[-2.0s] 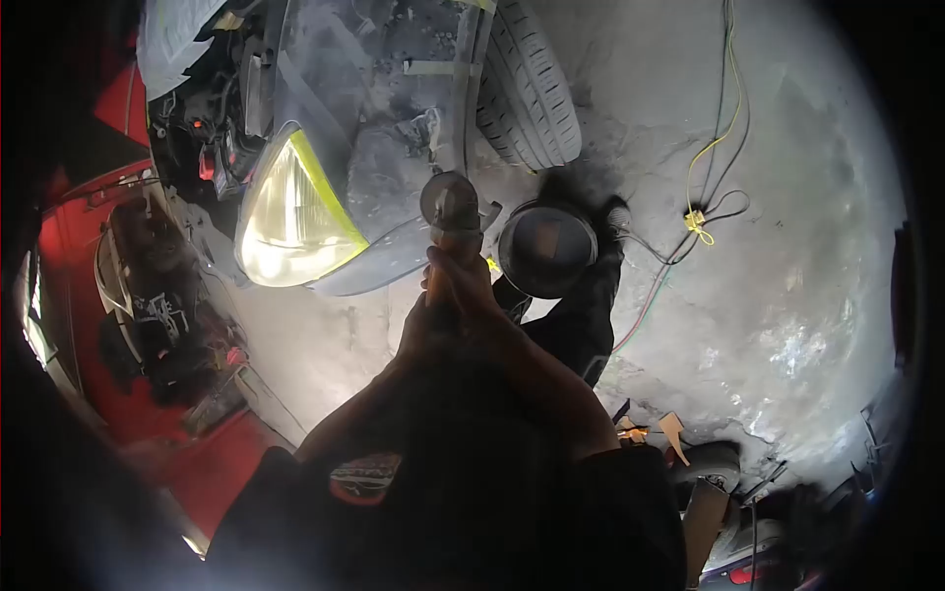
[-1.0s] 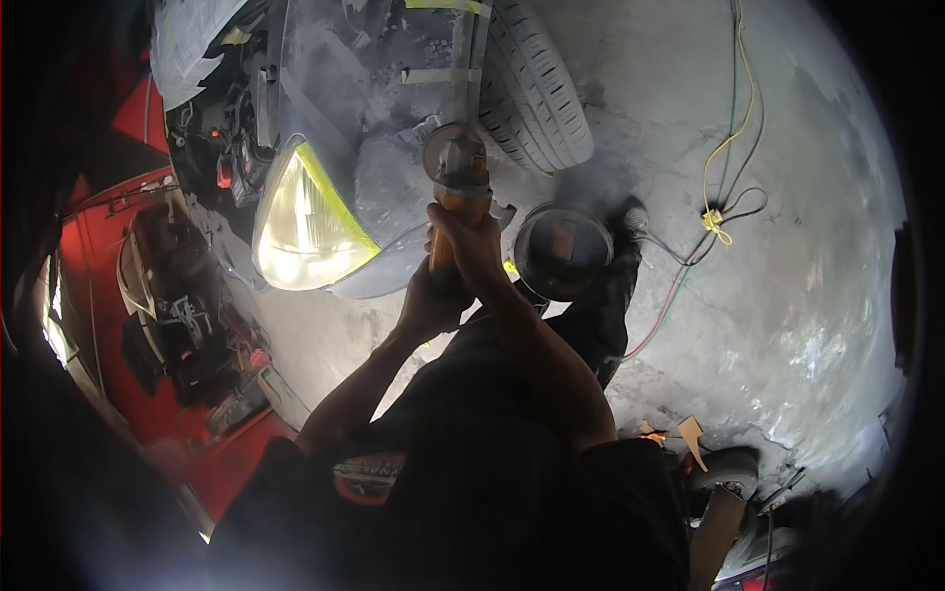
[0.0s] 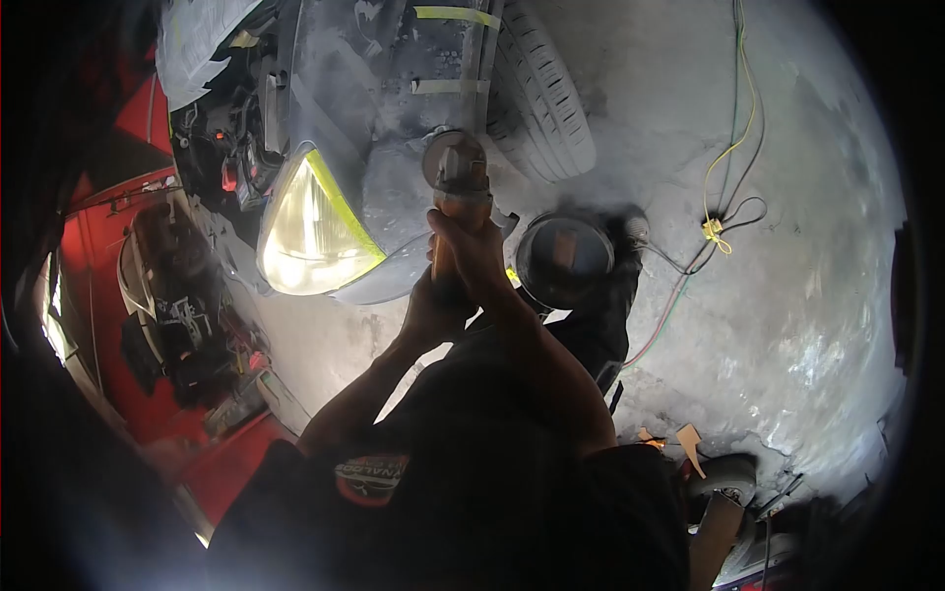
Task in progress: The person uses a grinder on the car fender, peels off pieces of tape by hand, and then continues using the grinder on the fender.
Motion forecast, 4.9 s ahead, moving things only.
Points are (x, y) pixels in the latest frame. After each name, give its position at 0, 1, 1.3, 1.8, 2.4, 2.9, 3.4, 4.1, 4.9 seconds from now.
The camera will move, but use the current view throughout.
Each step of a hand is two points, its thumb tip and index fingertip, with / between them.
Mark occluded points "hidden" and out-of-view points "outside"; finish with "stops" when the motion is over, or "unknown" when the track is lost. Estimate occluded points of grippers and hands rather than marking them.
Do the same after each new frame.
orange angle grinder: (459, 205) (471, 201) (473, 200) (468, 205) (462, 235) (472, 225) (475, 219) (481, 199) (461, 227)
right hand: (432, 221)/(437, 226) (444, 206)/(449, 210) (446, 205)/(452, 209) (440, 214)/(447, 218) (435, 246)/(443, 247) (446, 231)/(448, 236) (451, 222)/(453, 230) (458, 206)/(459, 214) (429, 237)/(436, 241)

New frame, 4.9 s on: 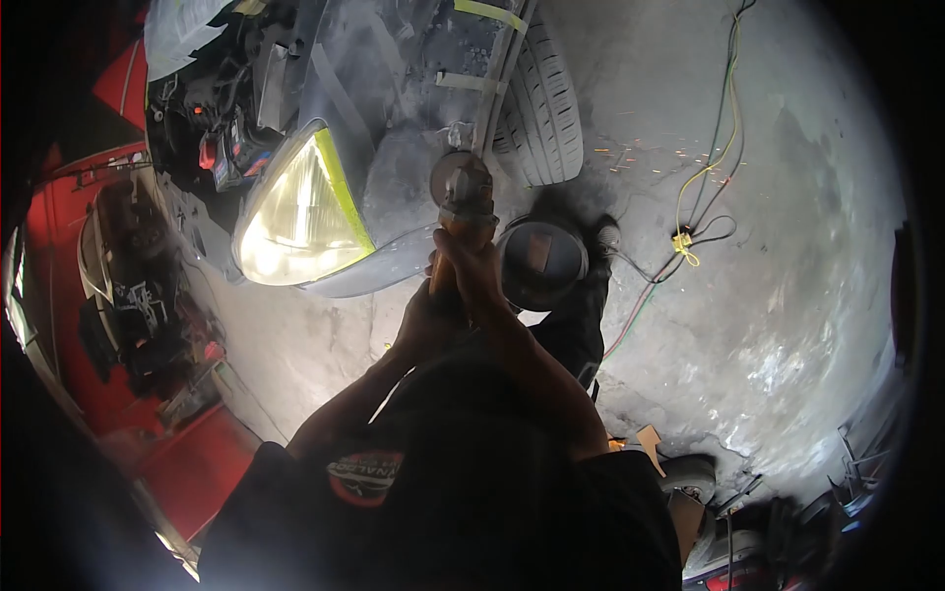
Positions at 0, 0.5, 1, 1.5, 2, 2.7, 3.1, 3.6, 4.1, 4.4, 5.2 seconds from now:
orange angle grinder: (464, 225) (464, 211) (467, 219) (470, 212) (465, 204) (507, 234) (488, 219) (460, 208) (465, 192) (453, 195) (462, 192)
left hand: (468, 311)/(454, 285) (473, 309)/(459, 271) (471, 308)/(455, 278) (476, 304)/(459, 275) (468, 296)/(455, 272) (533, 320)/(519, 296) (519, 313)/(506, 279) (492, 286)/(481, 256) (503, 289)/(492, 258) (496, 288)/(471, 242) (498, 289)/(481, 250)
right hand: (436, 233)/(438, 237) (438, 225)/(440, 230) (440, 228)/(440, 234) (444, 224)/(445, 228) (436, 216)/(437, 222) (489, 234)/(491, 237) (486, 208)/(480, 220) (438, 194)/(447, 202) (448, 181)/(462, 193) (432, 185)/(444, 195) (438, 186)/(450, 190)

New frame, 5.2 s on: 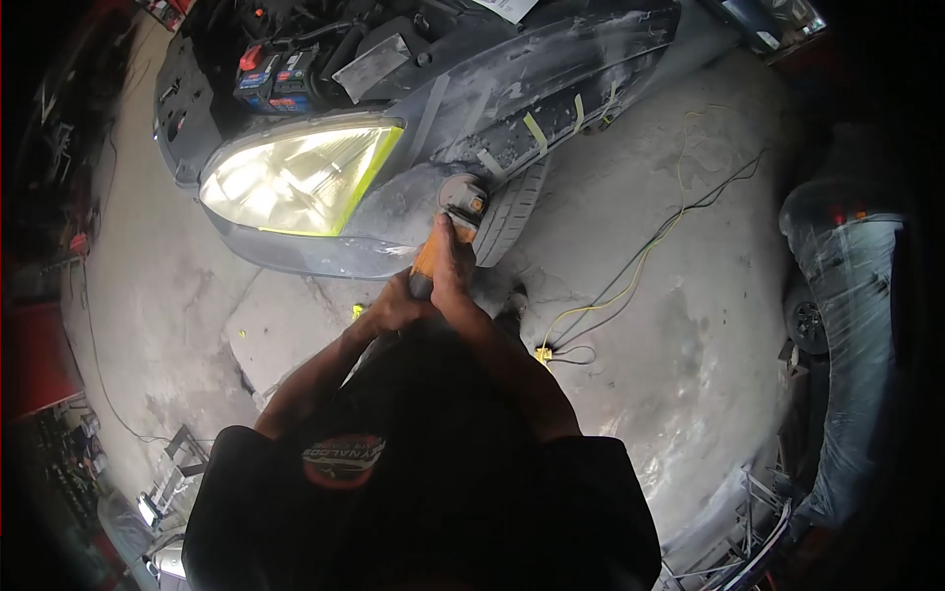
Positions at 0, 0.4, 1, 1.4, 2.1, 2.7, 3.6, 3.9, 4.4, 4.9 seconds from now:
right hand: (444, 219)/(437, 226) (445, 214)/(442, 227) (438, 201)/(441, 209) (437, 201)/(442, 212) (435, 204)/(435, 217) (438, 214)/(441, 222) (426, 210)/(428, 217) stops

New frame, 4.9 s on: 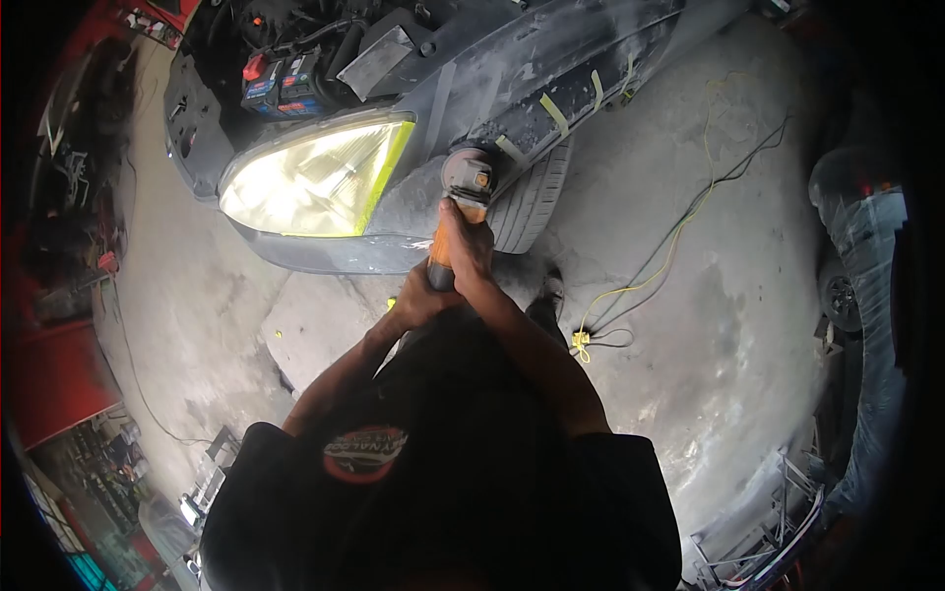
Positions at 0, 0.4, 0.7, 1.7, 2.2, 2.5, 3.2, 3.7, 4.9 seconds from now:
orange angle grinder: (459, 214) (452, 218) (455, 211) (450, 211) (428, 237) (437, 226) (452, 209) (447, 220) (461, 228)
left hand: (463, 294)/(453, 264) (460, 300)/(450, 270) (456, 288)/(445, 259) (446, 293)/(434, 261) (434, 312)/(422, 287) (441, 301)/(429, 273) (448, 289)/(437, 259) (445, 297)/(433, 266) (462, 306)/(452, 275)
right hand: (444, 200)/(447, 211) (435, 210)/(436, 218) (444, 199)/(439, 209) (441, 196)/(436, 207) (416, 226)/(415, 235) (426, 213)/(424, 222) (441, 196)/(437, 204) (438, 208)/(433, 217) (444, 215)/(447, 222)

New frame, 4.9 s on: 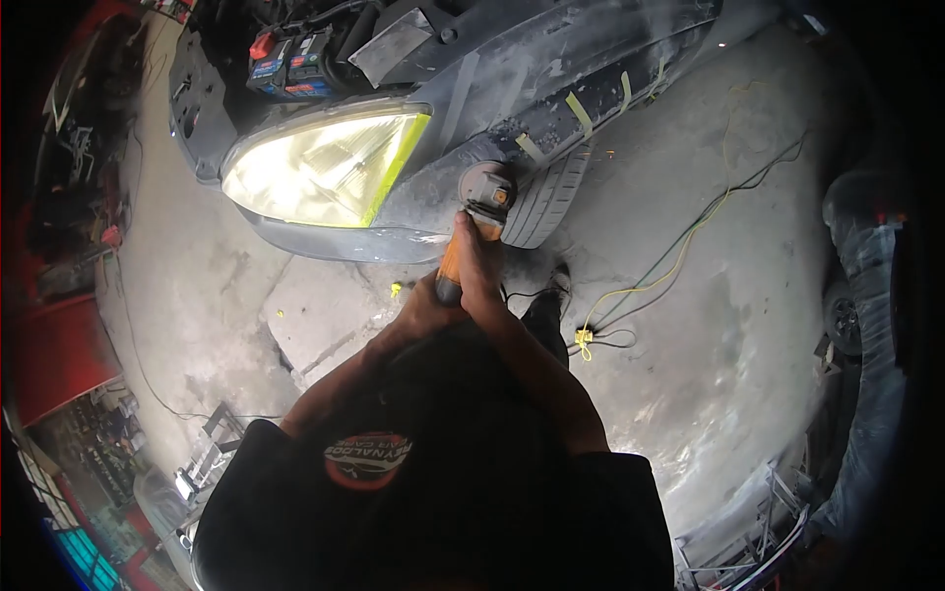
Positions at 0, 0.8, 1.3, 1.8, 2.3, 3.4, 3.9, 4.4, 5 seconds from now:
orange angle grinder: (474, 229) (462, 221) (468, 233) (446, 235) (444, 239) (469, 222) (476, 236) (478, 210) (478, 207)
left hand: (470, 311)/(461, 276) (464, 309)/(458, 276) (465, 313)/(459, 278) (453, 316)/(447, 282) (452, 320)/(444, 286) (462, 307)/(456, 269) (466, 317)/(460, 280) (469, 296)/(465, 258) (469, 299)/(463, 262)
right hand: (456, 215)/(459, 222) (446, 212)/(447, 216) (450, 222)/(450, 230) (426, 231)/(430, 233) (425, 235)/(431, 240) (459, 214)/(455, 220) (463, 220)/(465, 229) (467, 196)/(462, 202) (466, 192)/(462, 200)

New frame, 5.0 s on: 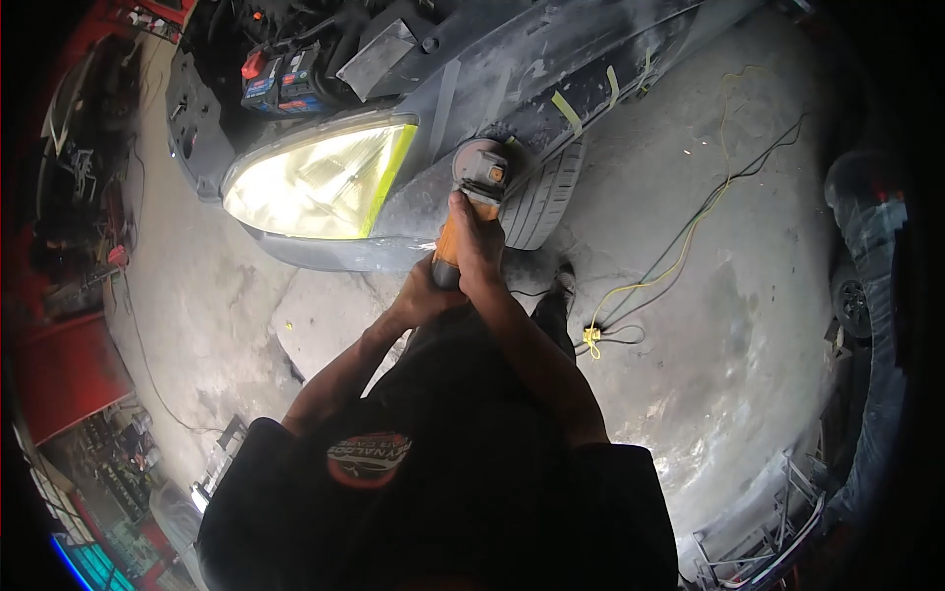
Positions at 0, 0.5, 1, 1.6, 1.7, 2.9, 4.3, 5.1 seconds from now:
orange angle grinder: (470, 211) (466, 217) (465, 224) (474, 212) (473, 208) (456, 219) (435, 236) (441, 225)
left hand: (466, 302)/(460, 266) (469, 305)/(459, 269) (467, 308)/(455, 277) (467, 297)/(458, 263) (467, 298)/(457, 264) (457, 303)/(444, 267) (440, 317)/(428, 285) (446, 304)/(427, 272)
right hand: (455, 197)/(454, 205) (452, 205)/(454, 210) (446, 212)/(447, 222) (461, 190)/(463, 199) (462, 190)/(462, 199) (447, 207)/(443, 216) (419, 228)/(417, 234) (436, 222)/(433, 223)

